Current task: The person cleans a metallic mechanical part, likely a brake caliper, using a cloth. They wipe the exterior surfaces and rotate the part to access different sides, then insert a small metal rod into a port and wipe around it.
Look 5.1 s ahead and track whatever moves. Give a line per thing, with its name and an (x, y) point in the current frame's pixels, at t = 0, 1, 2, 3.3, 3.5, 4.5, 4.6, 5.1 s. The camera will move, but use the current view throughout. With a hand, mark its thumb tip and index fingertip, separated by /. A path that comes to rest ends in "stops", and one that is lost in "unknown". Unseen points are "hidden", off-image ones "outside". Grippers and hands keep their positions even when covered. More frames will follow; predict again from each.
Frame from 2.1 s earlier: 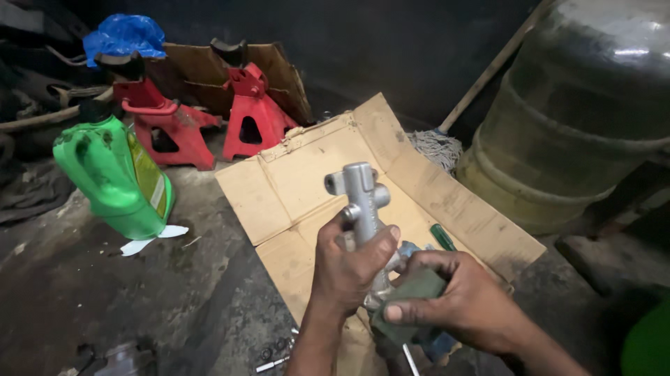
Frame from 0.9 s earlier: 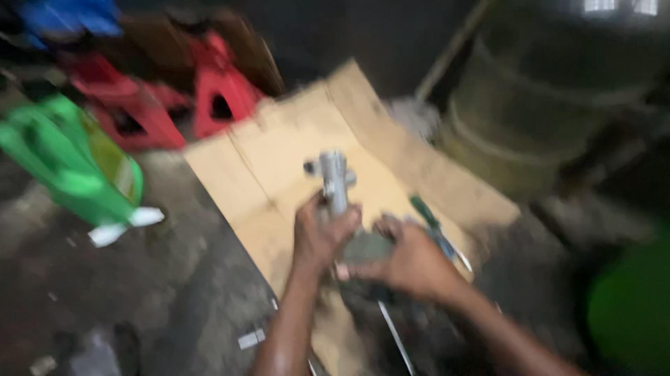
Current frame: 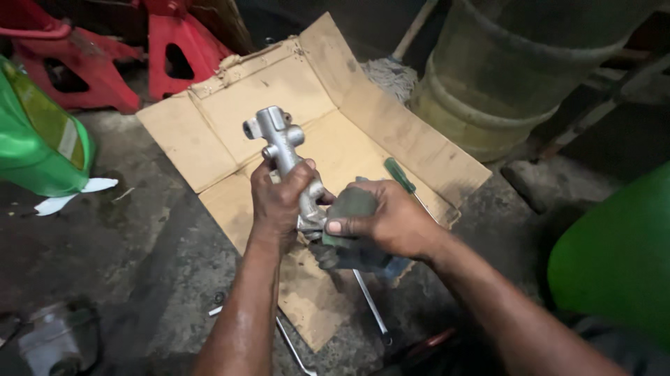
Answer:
silver metal master cylinder: (291, 172) (297, 166) (258, 165) (277, 156) (274, 156) (304, 150) stops
dark green scouring pad: (349, 214) (335, 216) (323, 294) stops
small grey sandpaper strip: hidden hidden hidden (386, 178) (387, 182) (351, 160) stops
left hand: (308, 169)/(305, 159) (316, 163)/(309, 154) (265, 141)/(269, 144) (271, 139)/(274, 133) (273, 143)/(271, 134) (331, 177)/(307, 145) (332, 178)/(310, 149) (329, 179)/(307, 152)
right hand: (325, 233)/(334, 221) (321, 235)/(329, 214) (352, 238)/(354, 218) (392, 190)/(396, 183) (393, 194)/(396, 184) (355, 166)/(355, 154) stops

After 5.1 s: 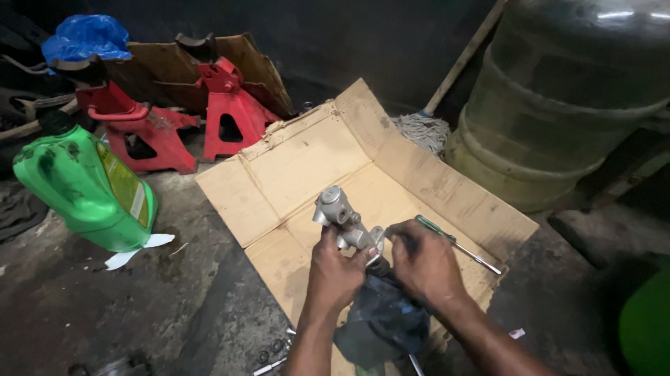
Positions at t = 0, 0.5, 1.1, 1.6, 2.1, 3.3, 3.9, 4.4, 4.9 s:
small grey sandpaper strip: (389, 234) (382, 249) (391, 241) (392, 238) (390, 241) (404, 232) (392, 239) stops
left hand: (370, 249)/(349, 223) (370, 249)/(351, 220) (374, 251)/(360, 224) (373, 252)/(365, 226) (369, 252)/(359, 228) (368, 252)/(357, 229) (374, 252)/(358, 228) (372, 253)/(357, 225) (374, 254)/(358, 232)
right hand: (395, 237)/(393, 229) (391, 247)/(388, 240) (397, 245)/(395, 239) (400, 243)/(399, 236) (395, 251)/(389, 243) (410, 234)/(408, 229) (398, 243)/(392, 238) (401, 247)/(390, 244) (417, 246)/(414, 234)

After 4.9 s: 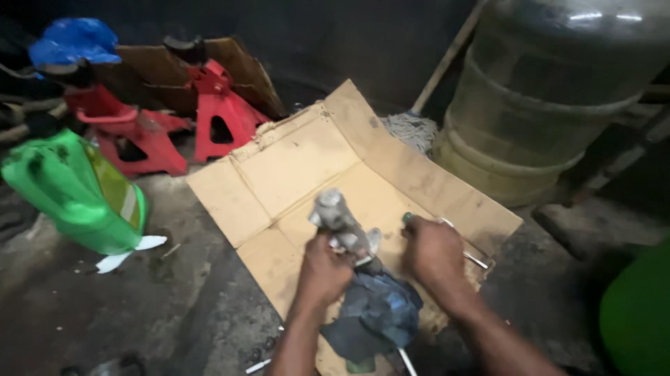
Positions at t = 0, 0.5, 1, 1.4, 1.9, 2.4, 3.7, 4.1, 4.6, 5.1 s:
silver metal master cylinder: (344, 227) (334, 226) (347, 231) (322, 223) (328, 228) (333, 229) stops
small grey sandpaper strip: (378, 234) (378, 233) (369, 253) (398, 217) (377, 231) (368, 240) (388, 228) (374, 235) (376, 232) (395, 223)
left hand: (362, 250)/(347, 229) (359, 247)/(336, 217) (346, 246)/(344, 228) (345, 239)/(325, 212) (352, 247)/(337, 221) (355, 250)/(348, 225) (351, 248)/(339, 222) (355, 249)/(341, 220) (353, 243)/(340, 215) (353, 254)/(346, 229)
right hand: (404, 241)/(401, 230) (384, 237)/(383, 229) (377, 251)/(373, 246) (404, 219)/(399, 220) (384, 236)/(378, 229) (383, 249)/(368, 243) (394, 232)/(388, 228) (390, 241)/(378, 237) (386, 241)/(375, 234) (379, 255)/(369, 250)

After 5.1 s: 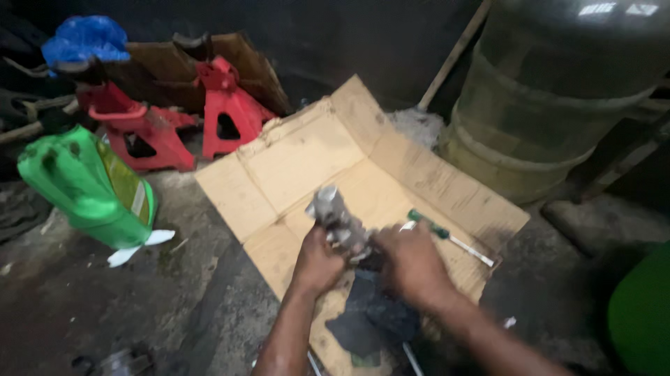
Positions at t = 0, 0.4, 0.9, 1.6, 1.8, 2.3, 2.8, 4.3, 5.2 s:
silver metal master cylinder: (339, 222) (313, 224) (297, 208) (306, 222) (276, 205) (311, 219) (297, 208) (303, 219) (304, 228)
dirty blue cloth: (374, 315) (379, 306) (375, 284) (343, 171) (362, 282) (356, 202) (360, 259) (334, 277) (334, 277)
small grey sandpaper strip: (400, 218) (416, 210) (437, 199) hidden hidden hidden hidden (346, 246) (354, 276)
left hand: (359, 248)/(352, 224) (342, 223)/(327, 199) (330, 209)/(307, 194) (345, 217)/(325, 200) (313, 207)/(292, 195) (355, 225)/(343, 211) (312, 219)/(303, 192) (260, 206)/(323, 199) (266, 227)/(320, 196)
right hand: (385, 250)/(374, 244) (401, 267)/(419, 254) (409, 210)/(413, 212) (361, 246)/(357, 193) (375, 259)/(377, 247) (378, 227)/(377, 219) (357, 242)/(361, 186) (363, 259)/(352, 242) (360, 278)/(353, 271)

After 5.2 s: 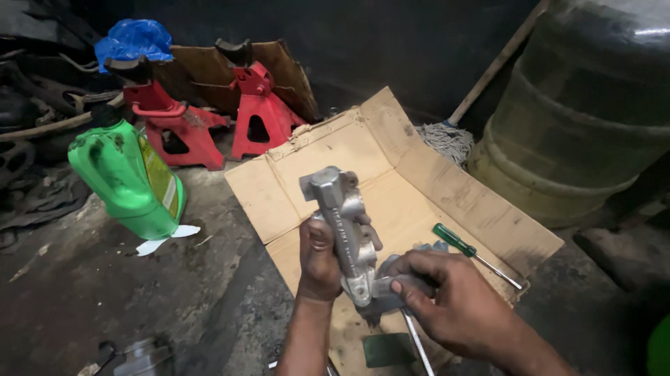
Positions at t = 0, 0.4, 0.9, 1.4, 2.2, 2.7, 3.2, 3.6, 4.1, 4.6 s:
silver metal master cylinder: (343, 235) (342, 234) (344, 230) (367, 231) (370, 231) (369, 228) (364, 230) (367, 231) (371, 228) (380, 233)
small grey sandpaper strip: (387, 287) (383, 264) (394, 263) (388, 253) (388, 263) (391, 260) (386, 267) (386, 266) (384, 268) (396, 267)
left hand: (309, 231)/(359, 204) (316, 240)/(358, 207) (308, 204)/(357, 210) (333, 197)/(381, 218) (337, 199)/(384, 223) (329, 195)/(381, 219) (323, 194)/(377, 218) (333, 195)/(380, 224) (339, 193)/(380, 220) (341, 200)/(390, 225)
right hand: (394, 290)/(386, 282) (397, 272)/(397, 259) (407, 256)/(397, 251) (404, 260)/(404, 251) (402, 270)/(399, 258) (400, 268)/(396, 254) (395, 272)/(394, 265) (398, 273)/(393, 266) (397, 278)/(394, 267) (417, 277)/(402, 266)

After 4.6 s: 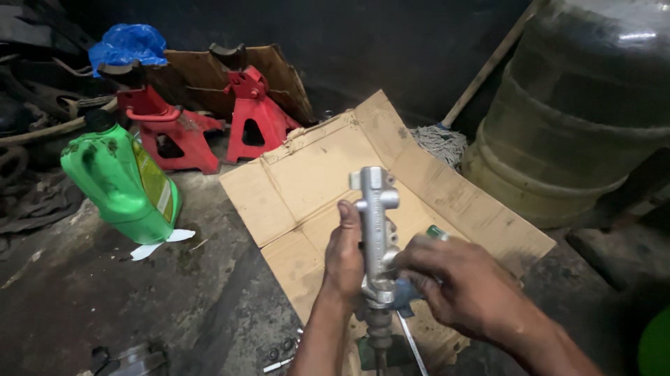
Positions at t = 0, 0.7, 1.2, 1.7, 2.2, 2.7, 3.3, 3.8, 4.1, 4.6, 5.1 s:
silver metal master cylinder: (376, 235) (377, 247) (368, 238) (301, 220) (339, 235) (348, 238) (375, 243) (372, 249) (380, 248) (362, 238) (384, 248)
dirty blue cloth: (405, 292) (405, 292) (405, 292) (403, 277) (415, 272) (372, 246) (400, 263) (402, 272) (418, 251) (426, 276) (407, 246)
small grey sandpaper strip: (392, 268) (400, 247) (395, 238) (439, 269) (494, 308) stops
left hand: (337, 203)/(386, 228) (343, 210)/(388, 240) (330, 215)/(375, 225) (274, 205)/(309, 203) (318, 215)/(342, 212) (337, 218)/(353, 219) (358, 222)/(376, 203) (352, 214)/(381, 221) (357, 218)/(383, 225) (333, 216)/(366, 213) (361, 226)/(375, 219)
right hand: (413, 278)/(398, 268) (411, 254)/(409, 244) (405, 249)/(412, 232) (454, 277)/(450, 278) (448, 215)/(444, 218) (393, 269)/(383, 256) (393, 245)/(389, 245) (391, 248)/(386, 242) (420, 227)/(411, 227) (414, 241)/(406, 233) (399, 242)/(390, 238)

